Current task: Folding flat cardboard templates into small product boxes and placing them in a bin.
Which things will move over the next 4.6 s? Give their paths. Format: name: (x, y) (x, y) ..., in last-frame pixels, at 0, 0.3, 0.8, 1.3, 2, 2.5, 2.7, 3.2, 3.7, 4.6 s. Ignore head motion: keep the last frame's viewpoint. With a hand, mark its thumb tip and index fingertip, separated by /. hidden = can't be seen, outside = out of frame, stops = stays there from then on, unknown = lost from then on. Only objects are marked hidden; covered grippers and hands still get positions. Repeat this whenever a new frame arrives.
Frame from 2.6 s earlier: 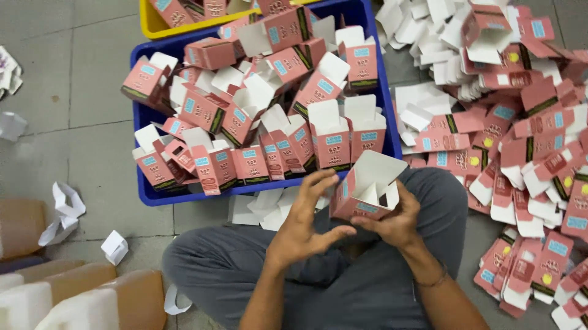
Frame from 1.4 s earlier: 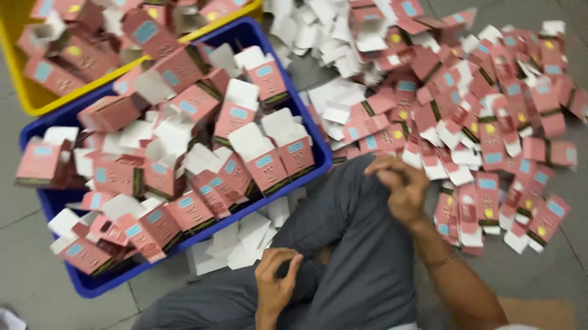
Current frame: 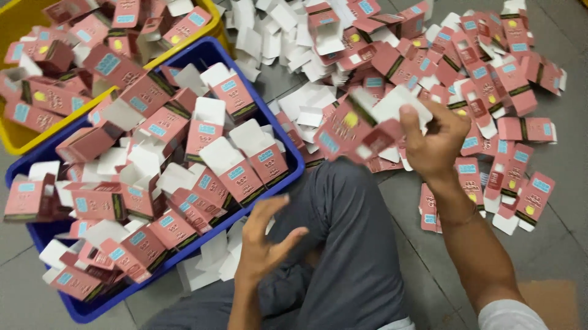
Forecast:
pink cardboard box: (367, 126) (304, 192) (268, 222) (252, 216) (254, 217) (255, 225) (258, 228) (259, 235) (262, 246) (263, 248)
left hand: (305, 232)/(286, 199) (293, 212)/(275, 172) (246, 231)/(260, 214) (235, 228)/(221, 209) (245, 233)/(226, 202) (249, 237)/(235, 210) (249, 241)/(240, 218) (247, 241)/(243, 227) (242, 238)/(235, 233) (248, 235)/(245, 228)
right hand: (405, 110)/(408, 102) (324, 157)/(324, 154) (261, 184)/(261, 158) (269, 213)/(266, 181) (268, 230)/(259, 193) (273, 237)/(259, 201) (275, 240)/(264, 208) (270, 240)/(264, 213) (264, 241)/(262, 216) (267, 250)/(259, 219)

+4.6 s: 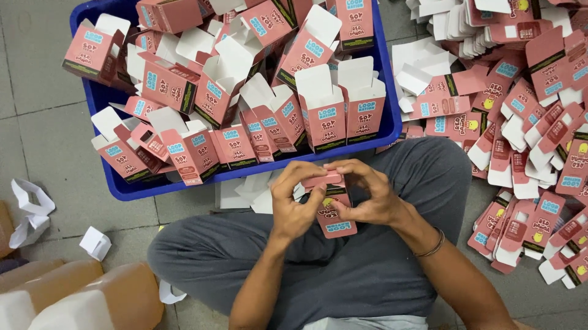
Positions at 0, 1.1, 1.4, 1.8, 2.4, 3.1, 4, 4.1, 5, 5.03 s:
pink cardboard box: (332, 202) (338, 202) (340, 199) (337, 209) (336, 206) (324, 173) (368, 151) (365, 151) (340, 127) (341, 127)
left hand: (324, 183)/(326, 176) (339, 190)/(342, 174) (339, 191)/(342, 175) (333, 188)/(326, 174) (330, 189)/(323, 164) (326, 208)/(307, 161) (291, 202)/(284, 187) (288, 202)/(284, 190) (293, 200)/(289, 202) (294, 200)/(289, 203)
right hand: (329, 203)/(337, 170) (337, 196)/(346, 175) (337, 196)/(347, 177) (338, 193)/(346, 170) (335, 182)/(343, 162) (364, 220)/(337, 158) (356, 185)/(373, 161) (353, 186)/(371, 160) (357, 124)/(380, 101) (358, 126)/(381, 102)

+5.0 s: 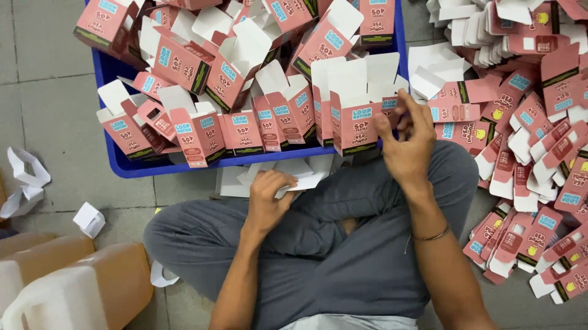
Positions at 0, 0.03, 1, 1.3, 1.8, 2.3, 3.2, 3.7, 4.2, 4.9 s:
white cardboard insert: (299, 176) (300, 176) (331, 182) (342, 189) (338, 192) (339, 186) (337, 174) (330, 161) (335, 168) (298, 181)
left hand: (298, 187)/(295, 189) (299, 187)/(295, 189) (322, 185)/(320, 168) (330, 190)/(328, 161) (320, 183)/(326, 182) (325, 192)/(326, 168) (328, 201)/(324, 171) (327, 186)/(320, 166) (328, 190)/(300, 152) (298, 203)/(284, 164)
right hand: (374, 113)/(400, 90) (375, 115)/(401, 92) (352, 183)/(357, 152) (354, 181)/(352, 167) (352, 178)/(350, 176) (355, 173)/(349, 165) (364, 167)/(374, 133) (343, 186)/(348, 163) (348, 183)/(371, 159) (353, 136)/(388, 110)

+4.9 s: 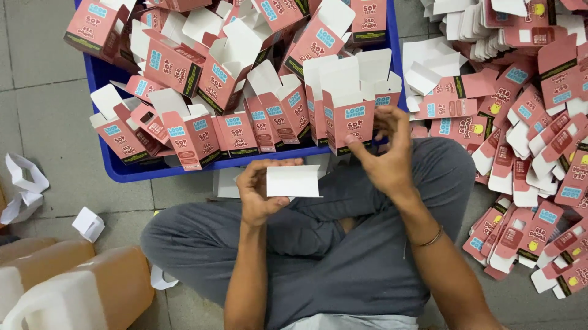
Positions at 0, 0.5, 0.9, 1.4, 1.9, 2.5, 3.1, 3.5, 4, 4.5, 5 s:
pink cardboard box: (349, 112) (343, 136) (339, 165) (331, 177) (341, 178) (344, 171) (341, 168) (356, 158) (252, 47) hidden hidden
white cardboard insert: (293, 181) (282, 186) (308, 180) (321, 180) (337, 183) (339, 176) (338, 172) (357, 155) hidden hidden hidden
left hand: (294, 203)/(279, 165) (283, 208)/(269, 160) (311, 200)/(295, 155) (332, 196)/(328, 158) (341, 185)/(350, 168) (353, 190)/(353, 170) (345, 183)/(348, 171) (339, 201)/(318, 146) (271, 102)/(235, 62) (245, 47)/(238, 39) (309, 203)/(308, 189)
right hand: (347, 135)/(380, 108) (337, 162)/(380, 115) (332, 186)/(361, 137) (336, 191)/(360, 141) (337, 185)/(370, 141) (337, 192)/(382, 140) (342, 185)/(393, 136) (348, 201)/(397, 125) (402, 161)/(412, 111) (377, 147)/(392, 123) (451, 169)/(469, 161)

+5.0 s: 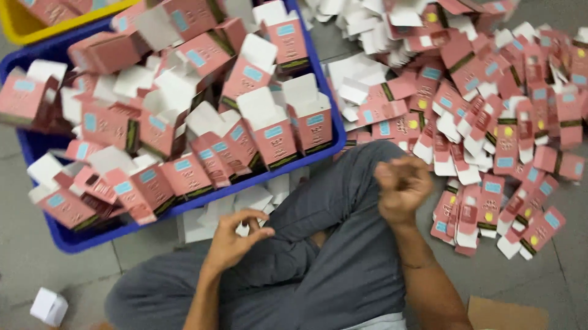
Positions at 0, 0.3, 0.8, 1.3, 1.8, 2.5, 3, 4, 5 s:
pink cardboard box: (384, 101) (384, 101) (384, 95) (372, 108) (259, 197) (286, 189) (277, 208) (273, 225) (281, 226)
left hand: (270, 234)/(267, 221) (290, 234)/(287, 221) (294, 231)/(292, 217) (315, 234)/(292, 180) (282, 243)/(260, 179) (278, 220)/(253, 172) (266, 213)/(260, 194) (267, 202)/(263, 192) (270, 206)/(274, 194)
right hand: (385, 173)/(396, 163) (426, 132)/(437, 119) (404, 103)/(404, 102) (387, 145)/(406, 139) (287, 230)/(291, 168) (290, 204)/(298, 171) (284, 215)/(288, 188) (275, 219)/(281, 187) (283, 215)/(292, 190)

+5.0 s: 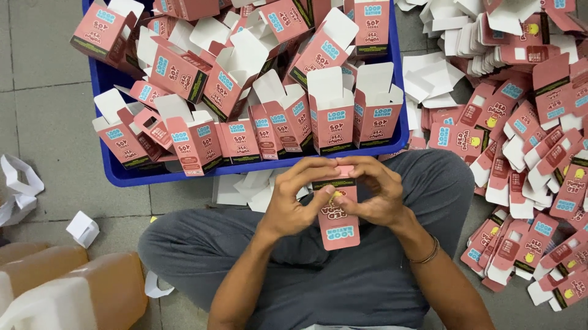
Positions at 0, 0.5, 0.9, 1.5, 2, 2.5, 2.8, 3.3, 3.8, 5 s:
pink cardboard box: (337, 207) (340, 201) (338, 204) (343, 205) (353, 209) (351, 179) (354, 166) (356, 118) (351, 119) (351, 123)
left hand: (332, 185)/(339, 174) (338, 183)/(346, 172) (337, 182)/(341, 163) (341, 187)/(334, 178) (327, 222)/(335, 177) (326, 208)/(322, 172) (330, 200)/(327, 167) (293, 200)/(292, 191) (294, 194)/(290, 186) (308, 192)/(307, 174)
right hand: (335, 198)/(351, 176) (335, 194)/(351, 175) (339, 191)/(355, 174) (340, 189)/(348, 173) (352, 174)/(352, 154) (380, 185)/(349, 156) (342, 197)/(357, 175) (352, 131)/(381, 103) (347, 153)/(383, 116) (322, 195)/(327, 174)

